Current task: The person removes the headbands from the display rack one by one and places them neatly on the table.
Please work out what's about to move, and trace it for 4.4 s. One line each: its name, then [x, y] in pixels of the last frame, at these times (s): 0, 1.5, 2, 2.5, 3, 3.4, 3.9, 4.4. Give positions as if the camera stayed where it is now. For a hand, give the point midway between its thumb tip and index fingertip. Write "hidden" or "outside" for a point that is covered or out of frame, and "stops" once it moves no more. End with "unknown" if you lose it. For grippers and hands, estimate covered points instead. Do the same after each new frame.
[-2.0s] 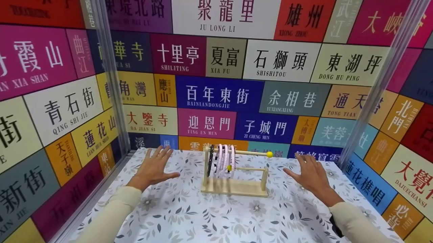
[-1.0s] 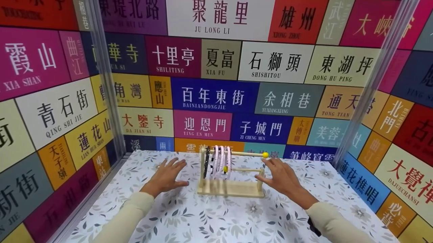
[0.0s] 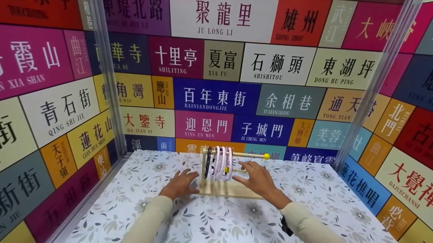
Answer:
pink beaded headband: [230, 162] [231, 160] [231, 161] [233, 158] [236, 155] [239, 154] [241, 152] [249, 150]
left hand: [203, 179] [207, 188] stops
right hand: [240, 168] [237, 170] [238, 169] [241, 166] [244, 164] [247, 164] [250, 162] [259, 159]

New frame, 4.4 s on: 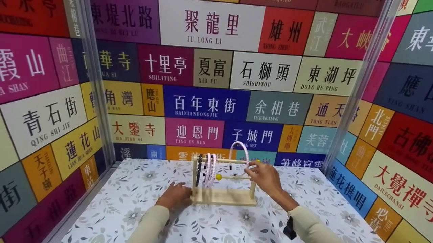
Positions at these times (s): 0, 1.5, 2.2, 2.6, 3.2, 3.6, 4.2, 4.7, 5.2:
pink beaded headband: [239, 156] [270, 171] [271, 186] [272, 187] [270, 192] stops
right hand: [250, 165] [282, 176] [285, 189] [287, 190] [290, 195] [288, 191] [270, 178] [243, 173] [226, 175]

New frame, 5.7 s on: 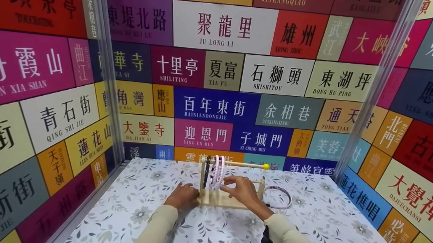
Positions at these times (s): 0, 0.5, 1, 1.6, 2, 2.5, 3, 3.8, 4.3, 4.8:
pink beaded headband: [222, 170] [221, 171] [222, 170] [226, 165] [232, 164] [236, 162] [243, 159] [253, 158] [259, 157] [268, 158]
right hand: [225, 180] [221, 183] [226, 181] [234, 176] [238, 174] [244, 172] [252, 170] [263, 169] [271, 167] [279, 167]

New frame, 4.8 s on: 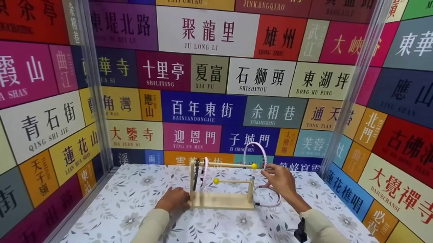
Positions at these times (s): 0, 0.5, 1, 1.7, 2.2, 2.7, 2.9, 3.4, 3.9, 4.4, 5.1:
pink beaded headband: [255, 157] [265, 160] [269, 172] [269, 193] [271, 195] [271, 198] stops
right hand: [266, 166] [276, 169] [281, 179] [282, 200] [286, 200] [287, 200] [286, 201] [287, 204] [289, 202] [286, 197] [262, 187]

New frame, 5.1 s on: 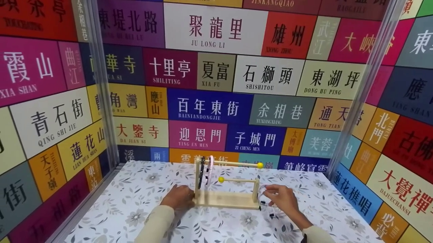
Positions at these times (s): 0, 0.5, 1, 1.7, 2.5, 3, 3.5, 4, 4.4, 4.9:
pink beaded headband: [210, 171] [210, 171] [210, 171] [210, 171] [210, 171] [210, 172] [214, 168] [219, 163] [227, 160] [240, 157]
right hand: [268, 187] [252, 183] [237, 183] [220, 182] [211, 183] [212, 183] [217, 179] [226, 173] [234, 169] [248, 167]

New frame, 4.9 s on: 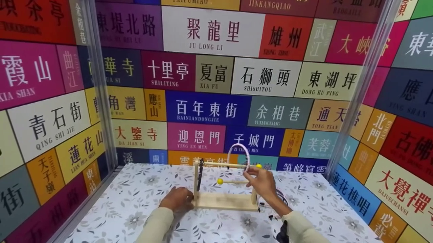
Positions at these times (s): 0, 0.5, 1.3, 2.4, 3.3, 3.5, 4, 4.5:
pink beaded headband: [239, 159] [258, 159] [274, 165] [296, 184] [302, 196] [302, 198] [301, 201] [300, 201]
right hand: [247, 169] [267, 168] [284, 172] [310, 191] [319, 198] [320, 202] [320, 205] [316, 198]

